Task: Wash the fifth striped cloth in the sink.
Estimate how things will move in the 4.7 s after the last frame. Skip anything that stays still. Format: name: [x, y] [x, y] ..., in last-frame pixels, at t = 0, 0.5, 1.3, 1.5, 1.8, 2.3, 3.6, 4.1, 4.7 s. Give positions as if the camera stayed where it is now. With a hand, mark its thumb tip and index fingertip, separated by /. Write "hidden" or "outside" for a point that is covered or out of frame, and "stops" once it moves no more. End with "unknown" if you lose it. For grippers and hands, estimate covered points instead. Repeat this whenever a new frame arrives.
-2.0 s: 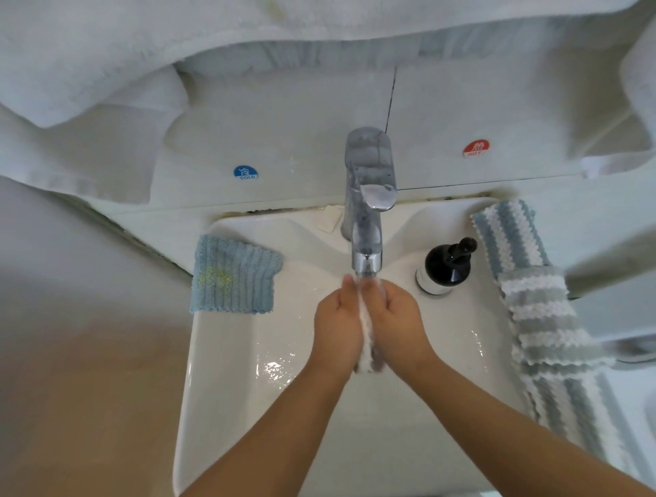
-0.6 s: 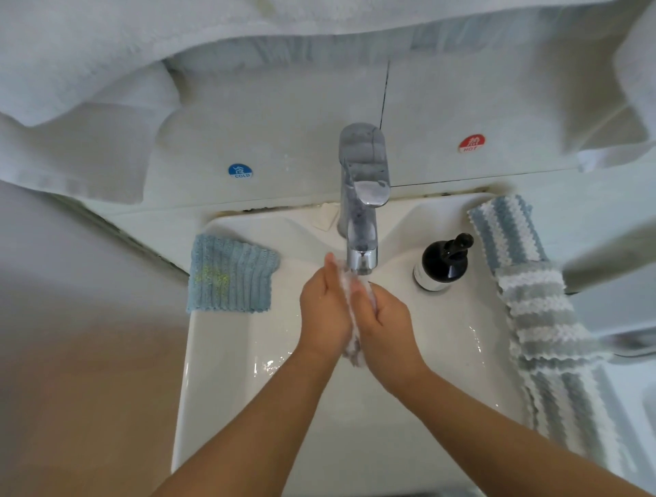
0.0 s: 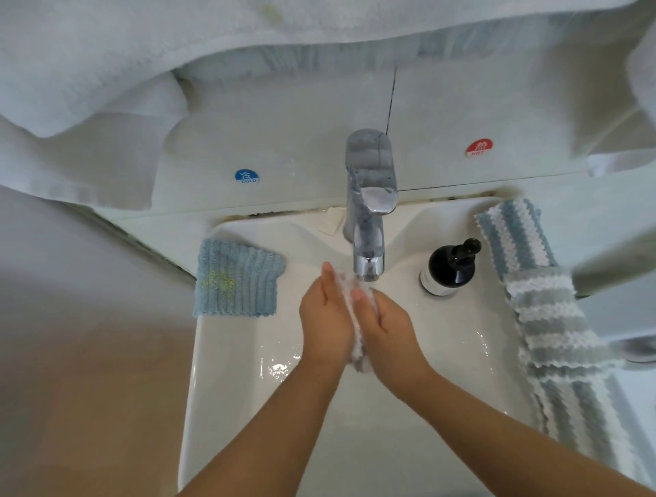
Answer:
purple and white striped cloth: [357, 328] [373, 340] [360, 329] [376, 342] [374, 341] [366, 329] [362, 318] [366, 330] [371, 341]
left hand: [328, 262]/[354, 294] [352, 278]/[376, 310] [332, 267]/[357, 298] [355, 281]/[382, 309] [355, 281]/[381, 311] [347, 273]/[373, 293] [324, 283]/[355, 284] [338, 270]/[350, 310] [347, 268]/[366, 304]
right hand: [353, 290]/[351, 319] [362, 268]/[360, 297] [358, 288]/[357, 326] [369, 272]/[370, 305] [366, 271]/[365, 301] [376, 272]/[383, 301] [391, 267]/[374, 281] [370, 272]/[371, 304] [369, 275]/[356, 299]

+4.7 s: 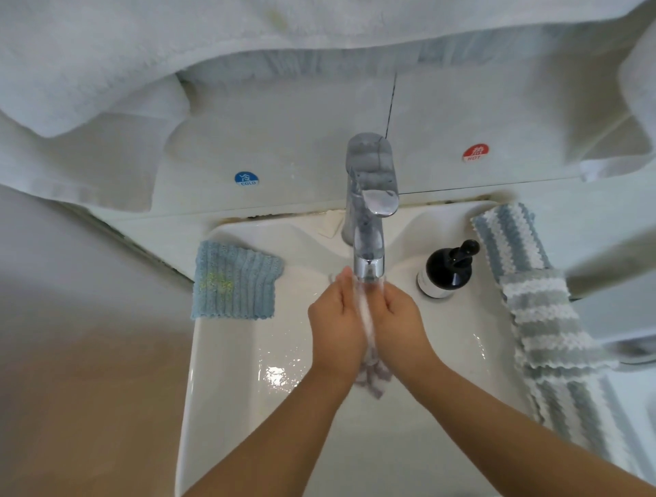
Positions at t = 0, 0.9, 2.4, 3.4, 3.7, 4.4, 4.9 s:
purple and white striped cloth: [370, 343] [365, 339] [380, 342] [377, 338] [378, 337] [352, 327] [360, 335]
left hand: [347, 270]/[365, 306] [338, 263]/[357, 296] [361, 281]/[376, 313] [355, 277]/[374, 306] [356, 279]/[375, 307] [350, 264]/[345, 295] [349, 293]/[317, 321]
right hand: [368, 277]/[355, 301] [366, 286]/[371, 325] [372, 263]/[376, 294] [372, 266]/[374, 298] [371, 266]/[374, 299] [369, 292]/[360, 272] [387, 270]/[396, 296]

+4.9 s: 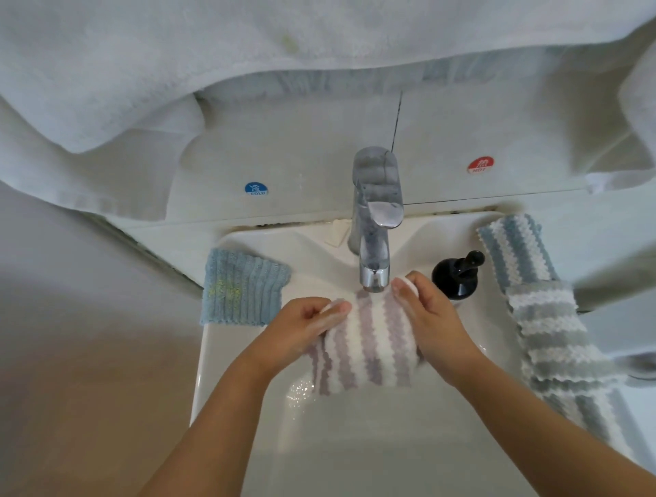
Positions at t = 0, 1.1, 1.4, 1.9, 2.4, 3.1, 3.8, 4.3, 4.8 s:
purple and white striped cloth: [365, 343] [365, 340] [369, 338] [382, 349] [362, 348] [367, 345] [373, 350] [369, 339] [371, 351]
left hand: [355, 302]/[323, 329] [344, 264]/[362, 294] [344, 272]/[363, 300] [372, 295]/[387, 318] [339, 268]/[361, 301] [351, 277]/[369, 305] [361, 296]/[381, 314] [341, 287]/[343, 328] [352, 357]/[371, 299]
right hand: [393, 279]/[402, 305] [364, 284]/[357, 315] [362, 286]/[357, 309] [376, 279]/[375, 303] [358, 291]/[352, 321] [365, 289]/[360, 319] [369, 285]/[370, 307] [397, 288]/[393, 327] [396, 285]/[388, 295]

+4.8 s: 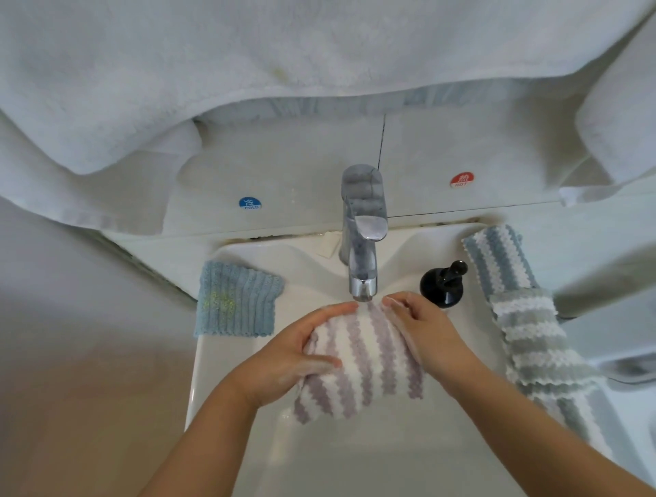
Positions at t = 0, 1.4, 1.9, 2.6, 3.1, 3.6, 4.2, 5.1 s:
purple and white striped cloth: [361, 359] [357, 354] [354, 344] [375, 378] [369, 372] [353, 368] [358, 370] [352, 343]
left hand: [342, 365]/[360, 308] [341, 355]/[365, 295] [327, 298]/[318, 338] [356, 309]/[366, 329] [354, 301]/[367, 325] [333, 288]/[349, 314] [338, 289]/[356, 313] [347, 285]/[357, 318]
right hand: [384, 295]/[377, 304] [389, 304]/[391, 303] [382, 289]/[375, 321] [373, 298]/[370, 325] [363, 293]/[365, 319] [347, 301]/[350, 337] [354, 301]/[350, 340] [383, 306]/[377, 332]

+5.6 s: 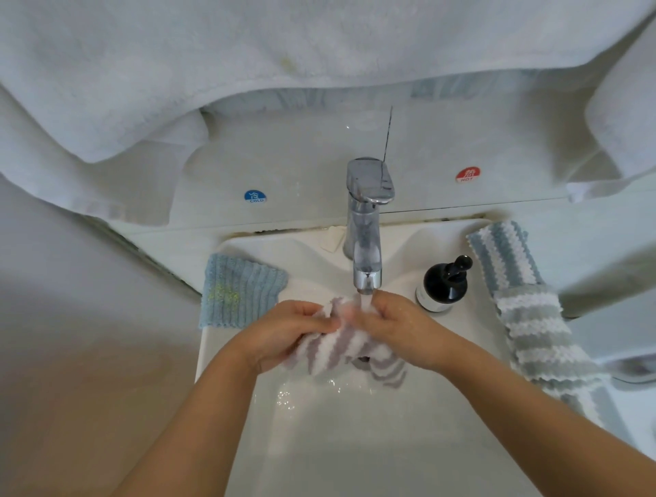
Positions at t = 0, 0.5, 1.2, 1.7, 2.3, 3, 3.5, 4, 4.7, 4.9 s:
purple and white striped cloth: [346, 343] [359, 336] [371, 365] [383, 354] [384, 356] [372, 367] [376, 364] [348, 341] [356, 340] [356, 331]
left hand: [346, 331]/[341, 332] [351, 322]/[366, 307] [350, 293]/[365, 325] [368, 301]/[375, 323] [369, 300]/[377, 324] [350, 299]/[363, 320] [364, 292]/[374, 320] [332, 304]/[347, 314] [357, 311]/[333, 336] [330, 294]/[322, 326]
right hand: [343, 304]/[347, 324] [372, 294]/[364, 300] [368, 295]/[373, 329] [375, 285]/[378, 313] [369, 283]/[373, 312] [362, 291]/[368, 317] [366, 290]/[373, 319] [371, 314]/[385, 342] [377, 279]/[374, 305] [385, 276]/[379, 306]

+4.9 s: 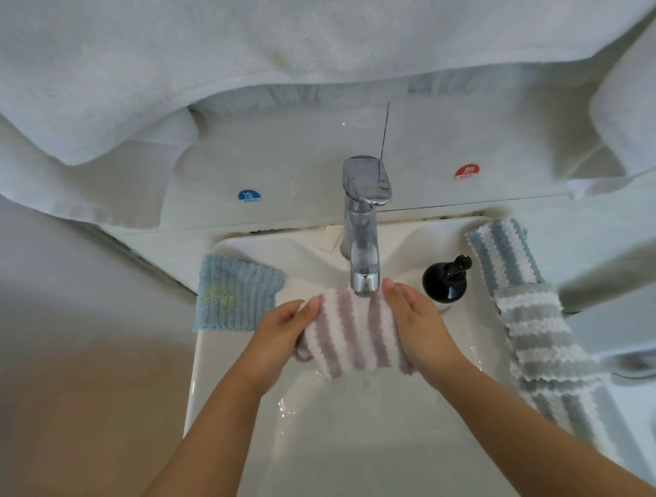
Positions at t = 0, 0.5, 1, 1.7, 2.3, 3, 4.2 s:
purple and white striped cloth: [354, 333] [368, 361] [360, 362] [364, 362] [356, 349] [360, 340] [363, 327]
left hand: [327, 295]/[320, 327] [350, 296]/[362, 317] [342, 285]/[356, 310] [356, 289]/[363, 312] [333, 278]/[358, 304] [343, 268]/[365, 298] [328, 297]/[348, 302]
right hand: [383, 276]/[377, 307] [375, 293]/[370, 320] [355, 295]/[356, 321] [363, 293]/[361, 321] [349, 292]/[345, 324] [375, 308]/[361, 338] [378, 289]/[359, 303]

